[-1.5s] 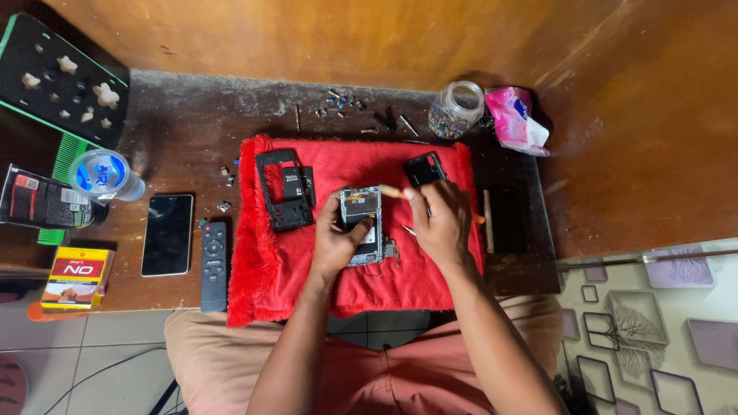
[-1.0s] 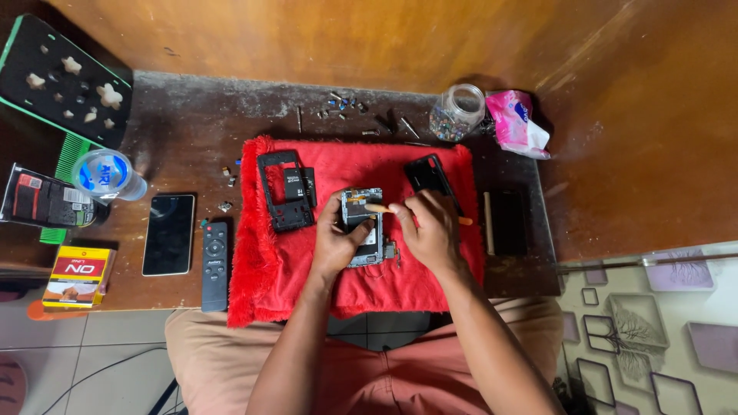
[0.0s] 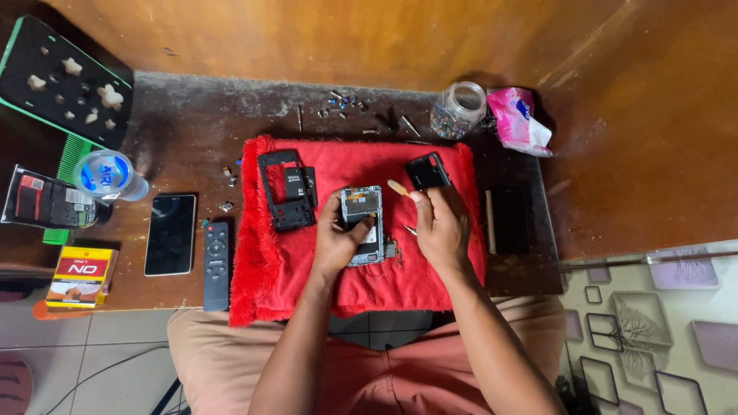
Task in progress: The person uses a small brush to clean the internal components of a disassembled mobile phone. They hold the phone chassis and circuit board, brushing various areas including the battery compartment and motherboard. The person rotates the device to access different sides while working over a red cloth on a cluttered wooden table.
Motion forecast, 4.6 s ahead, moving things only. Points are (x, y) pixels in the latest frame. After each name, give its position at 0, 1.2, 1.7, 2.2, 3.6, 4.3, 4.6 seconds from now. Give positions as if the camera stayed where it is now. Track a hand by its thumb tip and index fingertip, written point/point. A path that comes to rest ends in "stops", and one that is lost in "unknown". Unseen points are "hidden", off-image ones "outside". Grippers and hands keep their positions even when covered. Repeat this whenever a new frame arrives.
orange toothbrush: (414, 198) (401, 220) (401, 222) (396, 227) (400, 225) (392, 218) (402, 242)
silver phone chassis: (363, 226) (362, 225) (361, 225) (362, 224) (352, 220) (347, 221) (344, 221)
left hand: (373, 221)/(359, 192) (373, 219)/(358, 192) (372, 221)/(356, 193) (369, 219)/(351, 193) (358, 212)/(338, 196) (356, 214)/(340, 195) (352, 211)/(335, 194)
right hand: (413, 195)/(419, 201) (408, 225)/(398, 217) (404, 227)/(397, 221) (403, 227)/(394, 223) (410, 227)/(401, 227) (397, 216)/(390, 222) (407, 238)/(404, 244)

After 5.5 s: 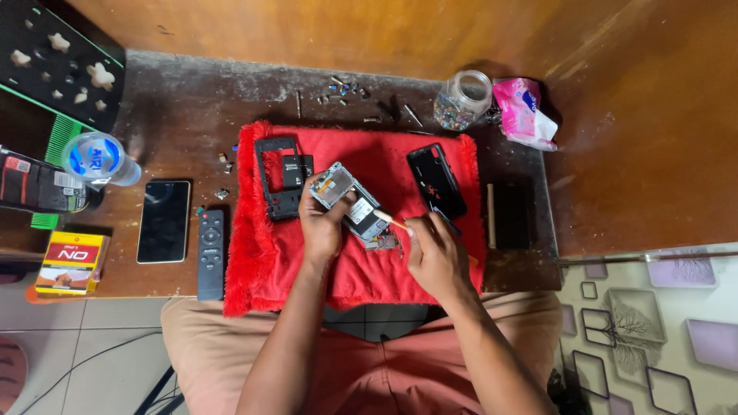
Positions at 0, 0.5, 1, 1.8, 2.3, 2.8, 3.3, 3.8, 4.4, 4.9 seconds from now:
orange toothbrush: (404, 227) (404, 238) (398, 234) (386, 224) (394, 234) (380, 232) (384, 234) (406, 249) (409, 238) (409, 233)
left hand: (357, 194)/(334, 176) (360, 193)/(335, 175) (361, 194)/(338, 176) (361, 193)/(339, 177) (363, 193)/(340, 176) (361, 191)/(343, 177) (358, 185)/(350, 178) (346, 182)/(348, 180) (325, 182)/(326, 173) (321, 193)/(321, 186)
right hand: (413, 231)/(406, 228) (415, 242)/(408, 238) (410, 239)/(401, 236) (393, 228)/(385, 225) (406, 238)/(399, 236) (391, 232)/(383, 232) (396, 236)/(384, 234) (413, 247)/(408, 247) (419, 243)/(412, 238) (419, 237)/(410, 234)

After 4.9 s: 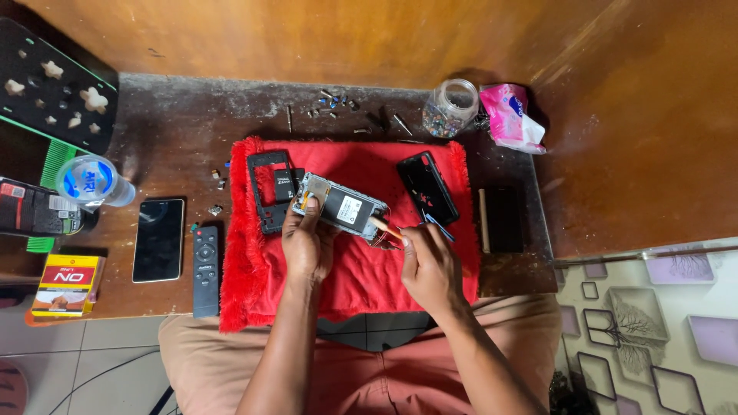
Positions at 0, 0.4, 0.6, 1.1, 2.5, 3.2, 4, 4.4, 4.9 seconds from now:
orange toothbrush: (399, 236) (412, 229) (414, 217) (422, 217) (427, 233) (428, 243) (412, 253) (410, 255) (420, 244)
small blue-green circuit board: (377, 241) (377, 241) (377, 241) (377, 241) (384, 239) (358, 241) (365, 230) (361, 232) (356, 229)
left hand: (312, 201)/(312, 194) (318, 199)/(318, 194) (318, 201)/(319, 196) (324, 207)/(314, 194) (348, 226)/(324, 187) (362, 236)/(361, 217) (361, 241)/(354, 217) (365, 242)/(356, 216) (367, 238)/(358, 215)
right hand: (409, 240)/(400, 237) (399, 227)/(404, 227) (410, 217)/(416, 218) (420, 217)/(420, 212) (390, 239)/(397, 235) (395, 243)/(402, 235) (377, 235)/(378, 236) (374, 238)/(376, 238) (389, 240)/(398, 239)

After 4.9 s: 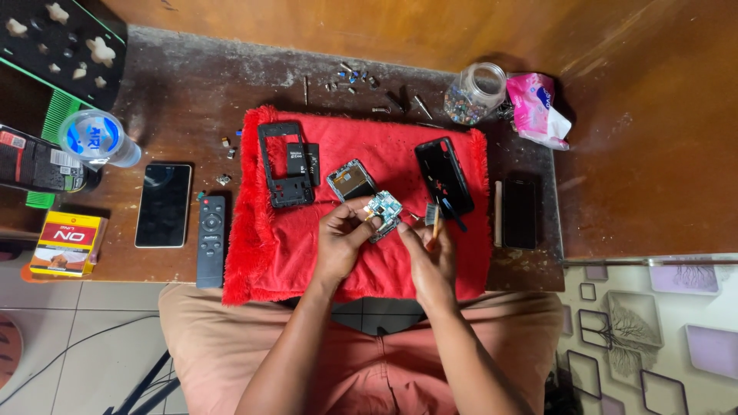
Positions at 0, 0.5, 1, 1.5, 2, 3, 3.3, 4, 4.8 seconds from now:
orange toothbrush: (435, 233) (408, 242) (413, 245) (404, 250) (421, 231) (425, 227) (424, 228) (421, 238) (424, 223)
right hand: (404, 226)/(412, 225) (403, 242)/(402, 244) (410, 242)/(407, 242) (397, 250)/(397, 248) (420, 235)/(420, 233) (421, 228)/(421, 228) (423, 231)/(420, 230) (414, 236)/(412, 237) (418, 225)/(419, 224)

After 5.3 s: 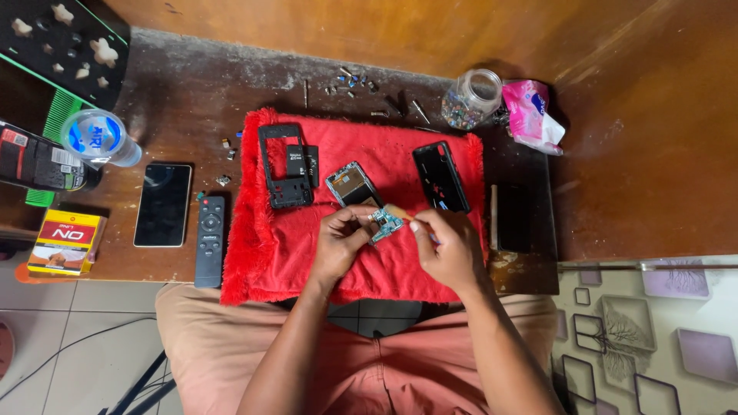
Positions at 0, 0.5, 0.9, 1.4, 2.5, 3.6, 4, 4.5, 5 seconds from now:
orange toothbrush: (417, 222) (425, 218) (413, 224) (403, 235) (413, 222) (415, 219) (404, 224) (405, 228) (424, 220)
right hand: (412, 223)/(411, 225) (422, 218)/(421, 217) (410, 224)/(411, 226) (400, 233)/(402, 236) (410, 222)/(410, 224) (412, 219)/(412, 222) (401, 223)/(400, 225) (400, 225)/(398, 228) (420, 218)/(420, 221)

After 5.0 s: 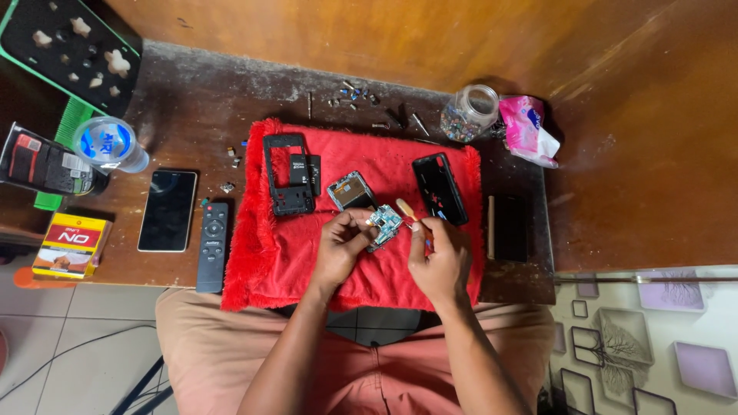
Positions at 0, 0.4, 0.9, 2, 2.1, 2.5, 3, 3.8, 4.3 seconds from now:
orange toothbrush: (421, 226) (421, 226) (408, 232) (400, 234) (405, 230) (404, 229) (407, 224) (407, 241) (417, 233)
left hand: (378, 232)/(375, 216) (377, 231)/(374, 215) (375, 232)/(372, 217) (379, 232)/(374, 207) (379, 232)/(375, 208) (381, 232)/(375, 208) (381, 232)/(375, 209) (380, 233)/(374, 209) (373, 231)/(367, 203)
right hand: (417, 224)/(417, 227) (417, 225)/(415, 229) (403, 229)/(402, 234) (396, 233)/(395, 237) (400, 228)/(400, 233) (398, 228)/(399, 232) (403, 224)/(403, 230) (401, 238)/(402, 242) (411, 233)/(410, 235)

